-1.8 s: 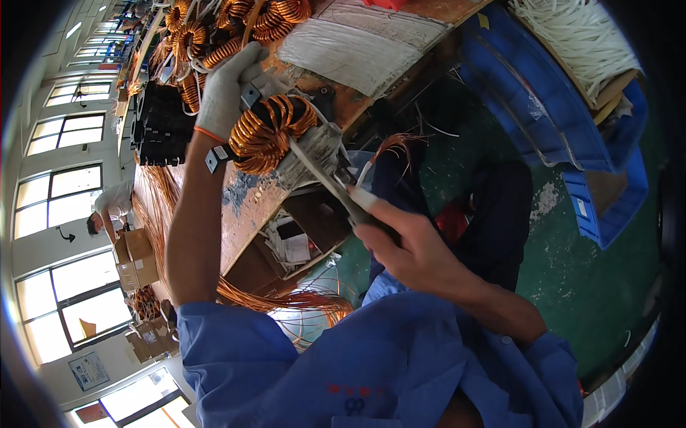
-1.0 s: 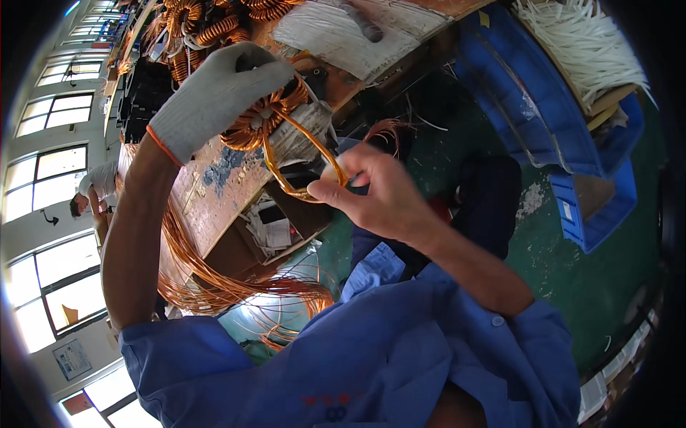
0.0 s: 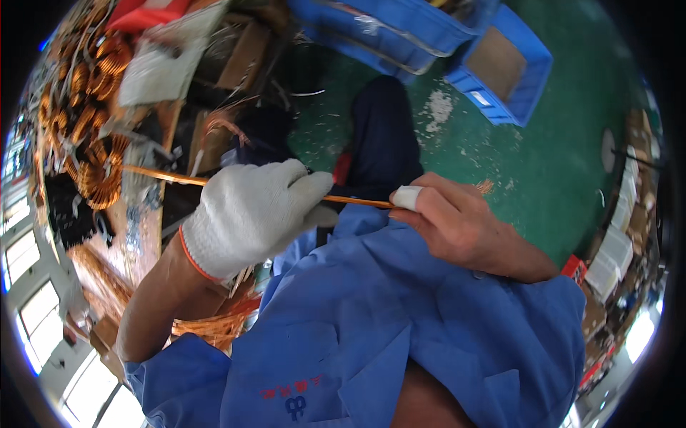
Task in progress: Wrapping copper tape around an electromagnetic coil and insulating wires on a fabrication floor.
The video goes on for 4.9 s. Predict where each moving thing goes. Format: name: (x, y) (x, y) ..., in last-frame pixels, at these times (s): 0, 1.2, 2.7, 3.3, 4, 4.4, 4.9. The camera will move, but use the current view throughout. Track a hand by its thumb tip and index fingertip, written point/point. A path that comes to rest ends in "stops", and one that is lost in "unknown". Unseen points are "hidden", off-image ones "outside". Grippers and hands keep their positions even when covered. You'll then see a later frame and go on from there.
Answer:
amber tape-wrapped copper wire lead of the coil: (252, 189) (316, 159) (289, 175) (287, 163) (324, 159) (305, 159) (263, 171)
left hand: (316, 216)/(321, 185) (424, 187)/(447, 173) (170, 181)/(174, 163) (400, 191)/(405, 181) (437, 188)/(442, 183) (281, 171)/(283, 156) (365, 208)/(344, 200)
right hand: (392, 218)/(401, 199) (484, 214)/(481, 208) (463, 182)/(467, 205) (453, 197)/(458, 191) (469, 197)/(486, 175) (463, 175)/(459, 195) (446, 186)/(447, 214)

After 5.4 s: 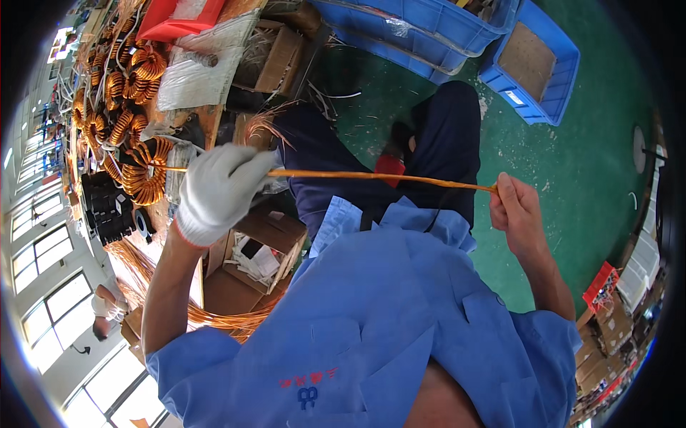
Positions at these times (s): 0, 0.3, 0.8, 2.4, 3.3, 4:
amber tape-wrapped copper wire lead of the coil: (338, 174) (326, 148) (295, 158) (278, 170) (317, 169) (392, 172)
left hand: (277, 174)/(278, 162) (277, 163)/(265, 162) (286, 170)/(287, 150) (405, 191)/(410, 171) (452, 203)/(458, 181) (484, 209)/(499, 197)
right hand: (502, 175)/(495, 204) (409, 182)/(415, 131) (308, 158)/(323, 154) (458, 192)/(473, 180) (498, 208)/(505, 197) (521, 205)/(518, 209)

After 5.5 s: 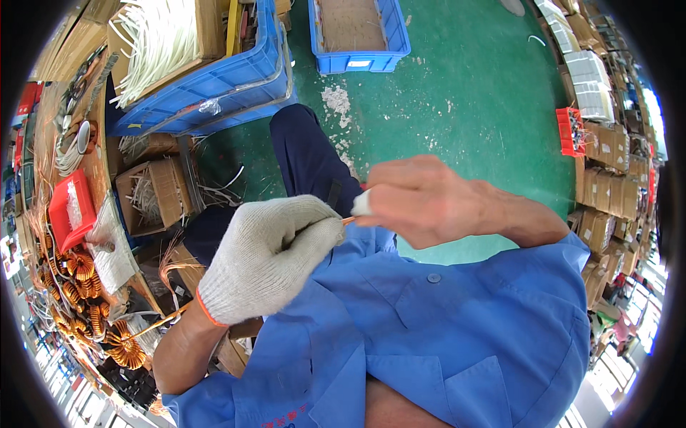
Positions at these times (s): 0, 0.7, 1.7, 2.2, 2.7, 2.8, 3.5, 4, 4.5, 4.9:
amber tape-wrapped copper wire lead of the coil: (191, 306) (207, 276) (195, 275) (182, 288) (188, 288) (187, 289) (169, 313) (170, 310) (170, 306) (182, 288)
white insulating sleeve: hidden hidden (220, 65) (402, 136) (419, 104) (418, 106) (389, 130) (371, 151) (358, 153) (362, 195)
left hand: (326, 226)/(329, 234) (332, 201)/(326, 200) (300, 172)/(303, 179) (307, 196)/(311, 193) (310, 201)/(315, 196) (311, 200)/(315, 195) (312, 244)/(291, 191) (260, 249)/(261, 243) (257, 239)/(259, 236) (277, 237)/(274, 214)
right hand: (367, 220)/(370, 206) (340, 96)/(341, 95) (232, 77)/(219, 74) (366, 169)/(347, 148) (357, 187)/(344, 165) (353, 190)/(345, 171) (332, 203)/(325, 193) (317, 231)/(311, 213) (337, 181)/(320, 157) (338, 195)/(332, 196)

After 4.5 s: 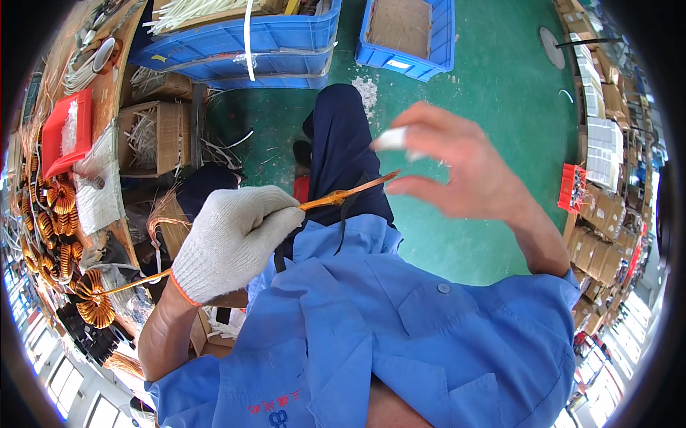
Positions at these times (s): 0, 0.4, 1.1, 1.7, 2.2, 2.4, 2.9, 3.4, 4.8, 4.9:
amber tape-wrapped copper wire lead of the coil: (169, 273) (190, 256) (195, 252) (174, 282) (175, 280) (183, 275) (173, 280) (179, 278) (184, 278) (178, 274)
white insulating sleeve: (429, 158) (418, 200) (477, 160) (411, 154) (375, 204) (379, 181) (383, 167) (353, 193) (440, 105) (440, 122)
left hand: (292, 216)/(291, 212) (318, 220)/(322, 194) (323, 171)/(323, 163) (282, 179)/(287, 178) (298, 169)/(303, 168) (302, 169)/(311, 167) (273, 175)/(301, 186) (290, 178)/(303, 195) (301, 187)/(313, 200) (291, 168)/(312, 190)
right hand: (397, 179)/(391, 150) (391, 193)/(389, 192) (415, 156)/(423, 145) (412, 60)/(410, 73) (323, 158)/(313, 149) (336, 157)/(342, 147) (352, 108)/(347, 99) (316, 166)/(328, 158) (452, 17)/(447, 33) (433, 31)/(431, 52)

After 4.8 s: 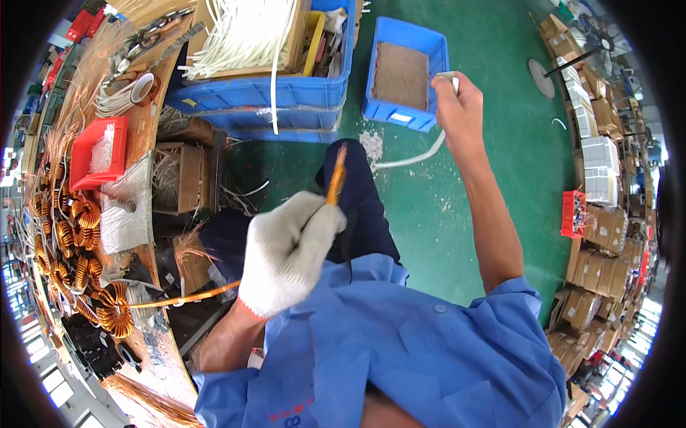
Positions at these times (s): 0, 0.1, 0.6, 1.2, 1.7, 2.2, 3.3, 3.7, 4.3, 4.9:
amber tape-wrapped copper wire lead of the coil: (230, 286) (226, 282) (241, 254) (233, 267) (242, 255) (240, 247) (242, 277) (194, 273) (181, 273) (187, 271)
white insulating sleeve: (431, 152) (430, 166) (428, 229) (461, 158) (468, 155) (428, 228) (217, 107) hidden hidden hidden
roll of copper-coloured tape: (145, 90) (145, 90) (145, 90) (145, 90) (145, 90) (145, 90) (141, 100) (290, 143) (287, 186) (280, 192)
left hand: (329, 217)/(337, 228) (322, 202)/(337, 220) (364, 210)/(366, 185) (359, 221)/(363, 212) (369, 210)/(369, 201) (359, 203)/(352, 201) (300, 160)/(308, 164) (215, 131)/(232, 130) (242, 136)/(256, 134) (228, 133)/(249, 133)
right hand: (436, 75)/(433, 90) (420, 93)/(420, 109) (373, 178)/(384, 196) (394, 218)/(392, 200) (394, 205)/(398, 185) (382, 167)/(393, 192) (171, 101)/(163, 93) (316, 161)/(304, 160) (317, 211)/(302, 169) (320, 234)/(306, 189)

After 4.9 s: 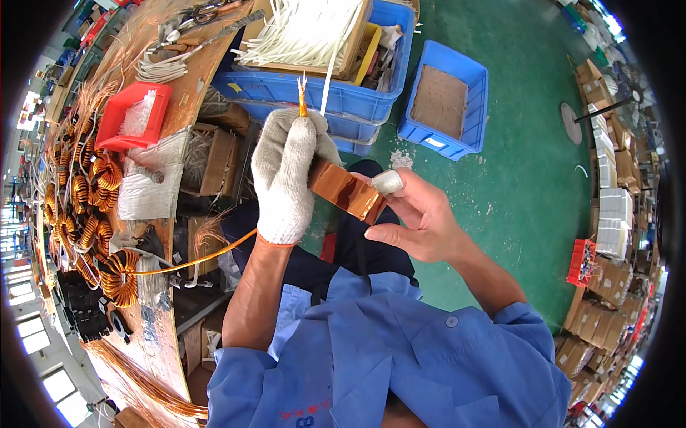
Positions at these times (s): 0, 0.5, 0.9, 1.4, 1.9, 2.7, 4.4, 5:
amber tape-wrapped copper wire lead of the coil: (225, 250) (223, 250) (220, 252) (212, 272) (209, 283) (208, 291) (218, 280) (223, 278)
roll of copper-coloured tape: (347, 192) (349, 188) (340, 194) (300, 209) (282, 217) (271, 234) (304, 220) (317, 240)
left hand: (303, 122)/(320, 127) (297, 118)/(315, 123) (305, 130)/(320, 135) (250, 155)/(266, 154) (239, 166)/(257, 166) (226, 186)/(241, 181) (265, 179)/(278, 178) (294, 178)/(306, 182)
right hand: (370, 240)/(363, 194) (374, 228)/(371, 178) (350, 236)/(350, 184) (333, 234)/(323, 194) (318, 248)/(308, 206) (289, 260)/(286, 247) (320, 222)/(316, 192) (330, 251)/(326, 251)

